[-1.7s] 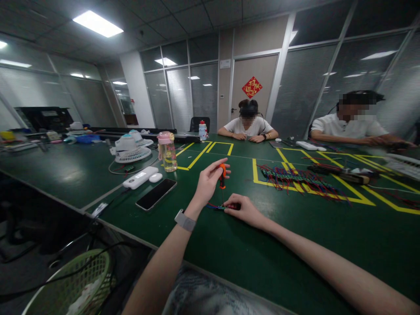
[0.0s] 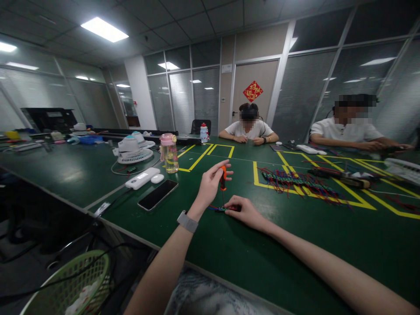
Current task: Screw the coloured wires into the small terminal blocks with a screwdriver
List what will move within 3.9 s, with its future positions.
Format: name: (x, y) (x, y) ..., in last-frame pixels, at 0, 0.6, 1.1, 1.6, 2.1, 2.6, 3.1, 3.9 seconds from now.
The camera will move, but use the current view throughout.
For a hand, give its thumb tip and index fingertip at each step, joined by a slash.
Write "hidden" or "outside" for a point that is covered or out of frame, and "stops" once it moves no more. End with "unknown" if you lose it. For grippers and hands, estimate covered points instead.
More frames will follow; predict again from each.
left hand: (224, 169)/(230, 162) (226, 170)/(230, 167) (230, 172)/(234, 170) (234, 172)/(238, 171) (225, 169)/(231, 161) (230, 172)/(232, 165) (227, 170)/(232, 166) (226, 169)/(230, 162)

